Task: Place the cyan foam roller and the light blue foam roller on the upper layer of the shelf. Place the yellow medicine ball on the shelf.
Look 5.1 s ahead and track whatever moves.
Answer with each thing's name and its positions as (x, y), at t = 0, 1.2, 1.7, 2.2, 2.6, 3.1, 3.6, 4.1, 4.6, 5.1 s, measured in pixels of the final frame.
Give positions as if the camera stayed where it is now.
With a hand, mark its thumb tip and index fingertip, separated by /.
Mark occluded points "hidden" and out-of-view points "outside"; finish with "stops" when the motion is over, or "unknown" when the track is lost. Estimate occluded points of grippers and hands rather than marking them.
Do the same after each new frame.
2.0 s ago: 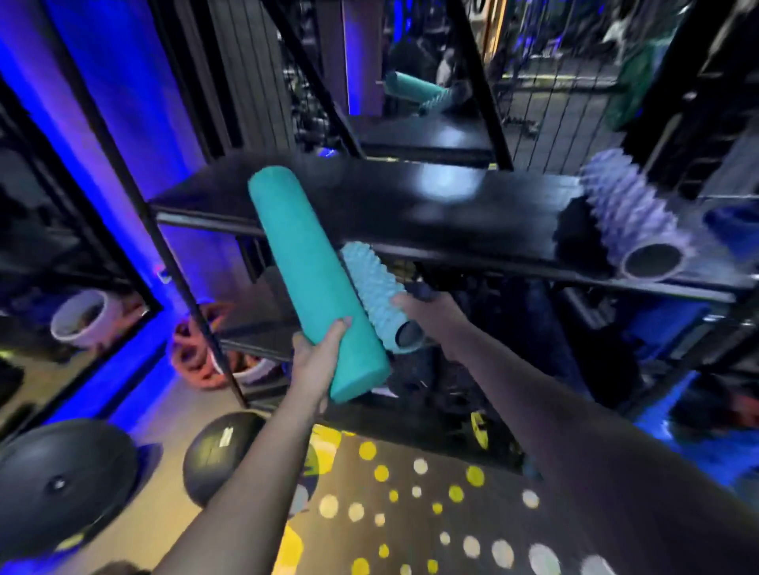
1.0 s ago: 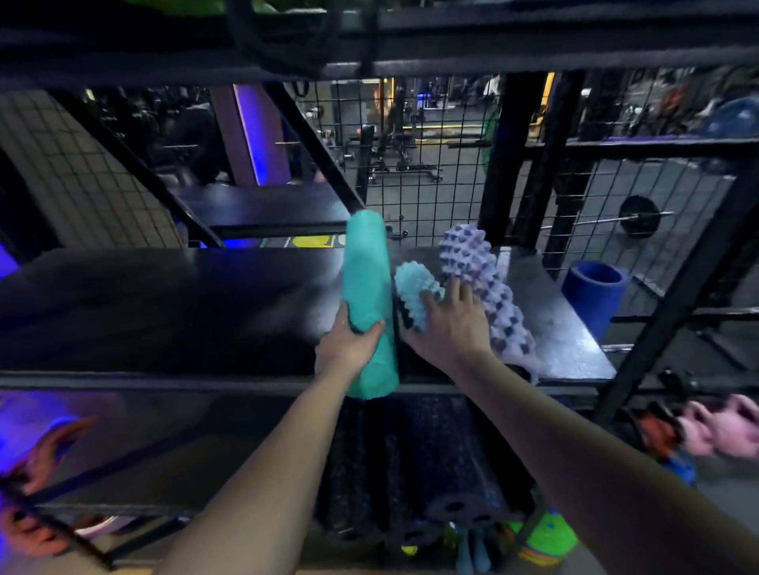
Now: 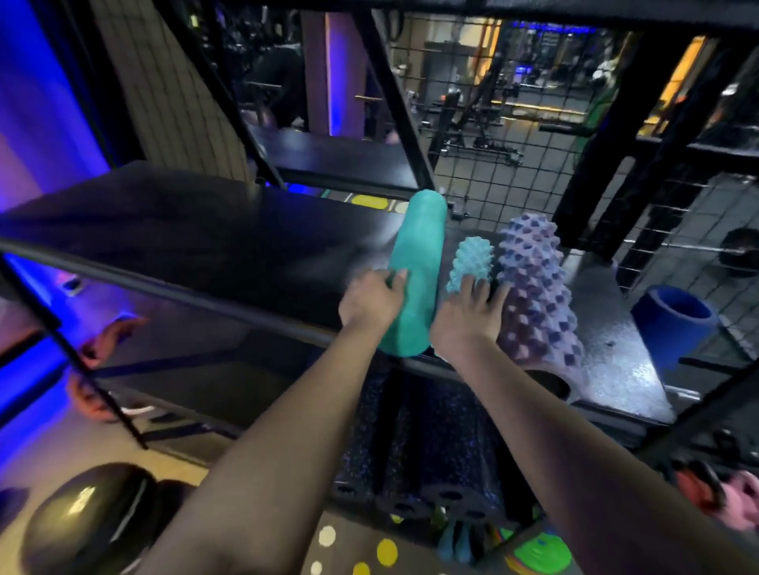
yellow medicine ball: hidden outside outside outside outside (115, 426) (142, 352) (144, 336) (147, 326) (134, 345)
left hand: (403, 271)/(394, 278) outside outside outside outside (15, 406)/(28, 403) (82, 375)/(83, 344) (114, 346)/(111, 318) (80, 360)/(81, 340) outside
right hand: (444, 312)/(457, 294) outside outside outside outside (164, 380)/(171, 386) (134, 330)/(154, 314) (146, 307)/(151, 301) (148, 329)/(162, 312) (51, 477)/(71, 458)

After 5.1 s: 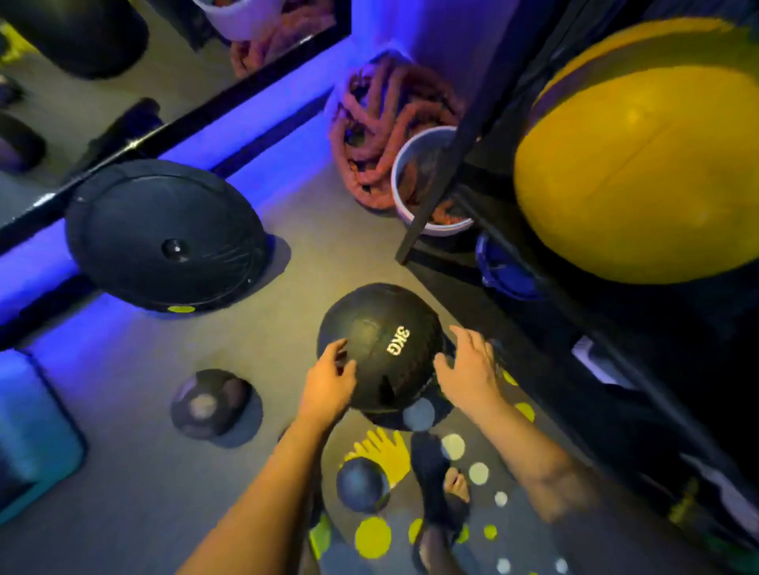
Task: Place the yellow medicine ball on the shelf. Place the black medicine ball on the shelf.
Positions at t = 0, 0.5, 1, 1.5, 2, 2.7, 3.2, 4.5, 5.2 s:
black 3KG medicine ball: (381, 346) (381, 346) (382, 339) (392, 349) (428, 393) outside outside outside outside
left hand: (352, 366)/(348, 344) (343, 336)/(339, 330) (350, 324)/(340, 323) (345, 319)/(343, 326) (380, 326)/(368, 345) outside/(753, 371) outside (331, 489)/(354, 443) (293, 476)/(304, 477)
right hand: (439, 355)/(453, 328) (442, 330)/(473, 336) (421, 336)/(438, 348) (448, 345)/(439, 349) (536, 411)/(519, 410) outside outside (445, 499)/(484, 463) (332, 516)/(375, 508)

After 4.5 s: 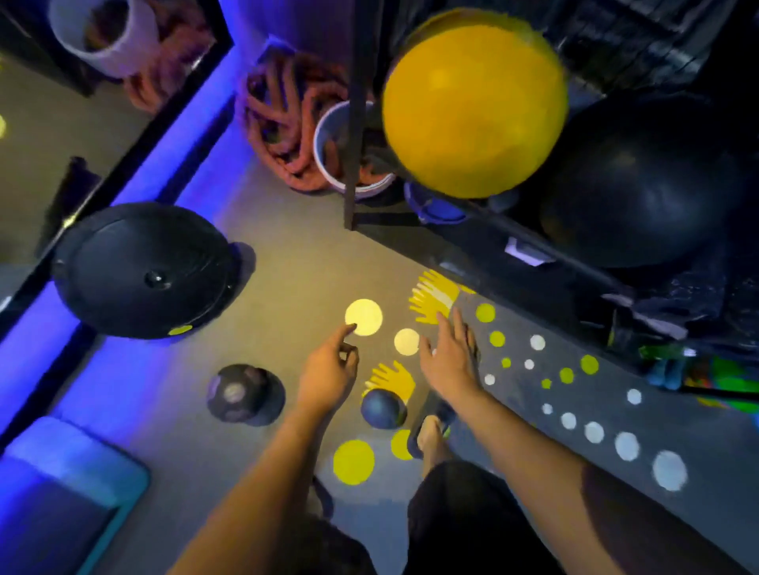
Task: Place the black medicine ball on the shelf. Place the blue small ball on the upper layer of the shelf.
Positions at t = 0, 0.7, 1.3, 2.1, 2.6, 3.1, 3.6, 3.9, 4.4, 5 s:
small dark blue ball: (383, 408) (383, 408) (388, 415) outside outside outside outside outside outside outside
left hand: (353, 354)/(357, 327) (329, 404)/(338, 404) (350, 403)/(352, 407) outside outside outside outside outside outside outside
right hand: (423, 340)/(441, 315) (368, 424)/(397, 409) (370, 431)/(398, 398) outside outside outside outside outside outside (119, 414)/(154, 375)

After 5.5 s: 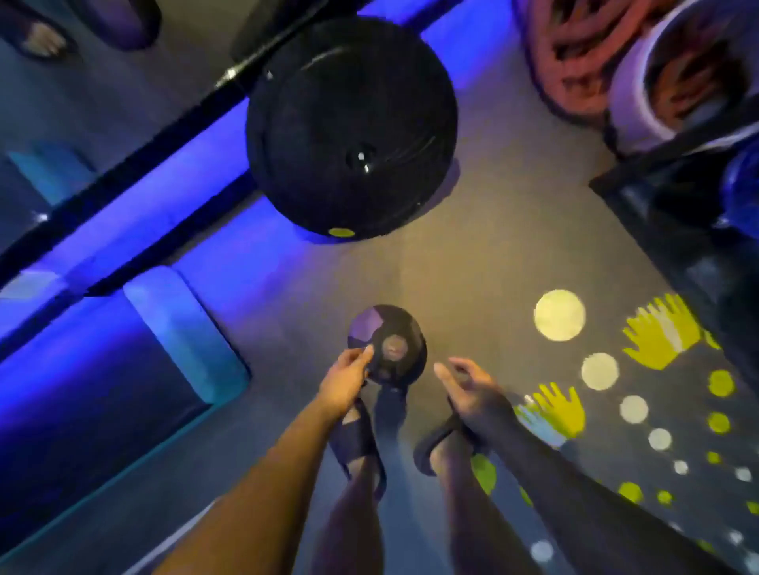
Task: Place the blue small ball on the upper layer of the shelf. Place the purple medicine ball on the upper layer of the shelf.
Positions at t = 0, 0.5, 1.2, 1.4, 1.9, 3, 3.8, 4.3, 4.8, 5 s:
left hand: (367, 348)/(369, 362) (390, 320)/(375, 322) unknown
right hand: (427, 367)/(438, 365) (417, 320)/(418, 328) unknown

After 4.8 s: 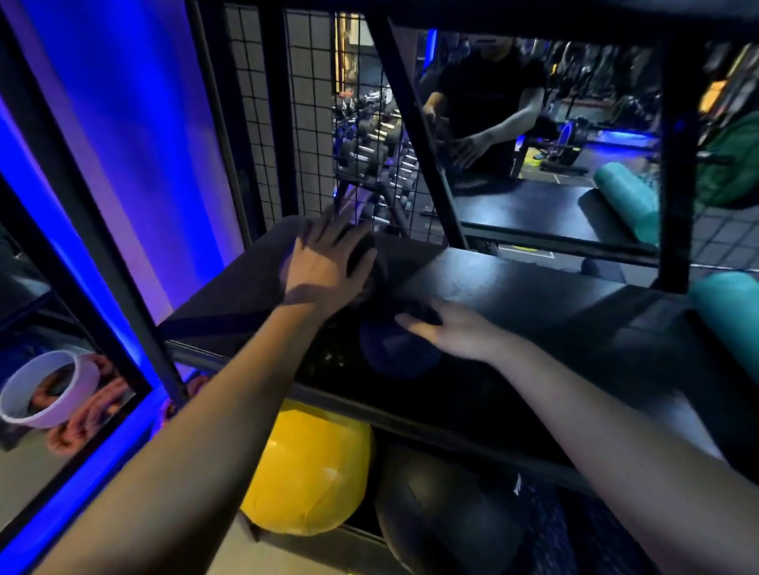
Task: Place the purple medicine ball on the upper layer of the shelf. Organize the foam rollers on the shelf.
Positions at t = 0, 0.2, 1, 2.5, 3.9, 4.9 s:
smooth cyan foam roller: (729, 314) (729, 314) (729, 314) (729, 314) outside outside
small dark blue ball: (400, 339) (393, 339) (393, 348) (410, 354) stops
purple and black medicine ball: (334, 267) (325, 272) (277, 309) (331, 347) hidden hidden
left hand: (369, 254)/(366, 225) (366, 264)/(354, 234) (305, 304)/(284, 253) (620, 355)/(612, 328) outside outside
right hand: (398, 316)/(411, 299) (390, 317)/(403, 295) (380, 396)/(383, 311) (678, 377)/(694, 361) outside outside

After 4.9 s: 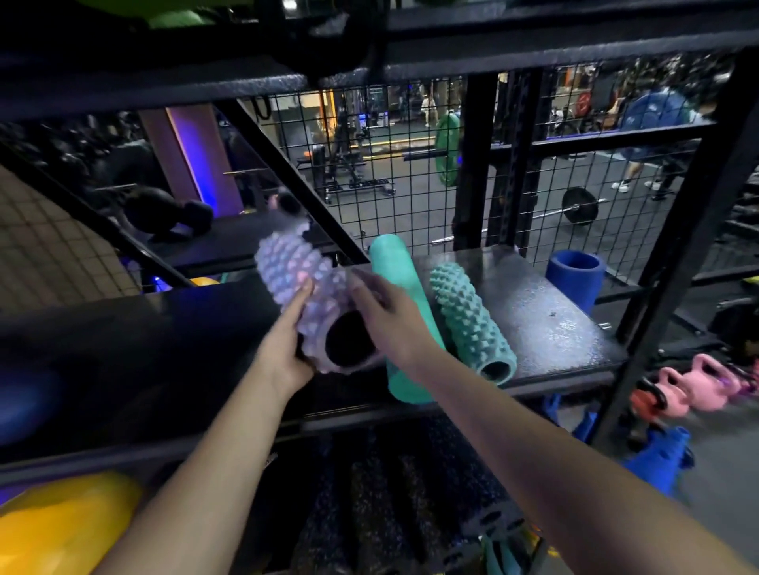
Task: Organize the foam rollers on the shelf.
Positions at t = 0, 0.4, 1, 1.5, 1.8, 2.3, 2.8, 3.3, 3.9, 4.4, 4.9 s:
smooth cyan foam roller: (408, 311) (408, 311) (408, 311) (408, 311) (408, 311) (469, 296) (487, 305) stops
light blue knobbly foam roller: (471, 321) (486, 311) (543, 302) (556, 312) (543, 304) stops
purple knobbly foam roller: (318, 301) (330, 340) (404, 325) (415, 322) (417, 321) (414, 319) (412, 324) (413, 321) (427, 307) (429, 311) (416, 316)
left hand: (316, 282)/(342, 292) (360, 353)/(334, 323) (440, 341)/(422, 313) (457, 337)/(451, 321) (461, 340)/(453, 327) (460, 337)/(453, 327) (456, 326)/(442, 310) (450, 383)/(451, 329) (471, 362)/(473, 332) (483, 366)/(482, 318) (408, 427)/(408, 401)
right hand: (345, 280)/(348, 283) (440, 319)/(459, 323) (536, 328)/(566, 314) (559, 327)/(571, 328) (544, 322)/(555, 319) (468, 346)/(495, 302) (489, 351)/(521, 315) (516, 370)/(508, 309) (513, 361)/(513, 305) (530, 356)/(533, 296) (577, 490)/(571, 454)

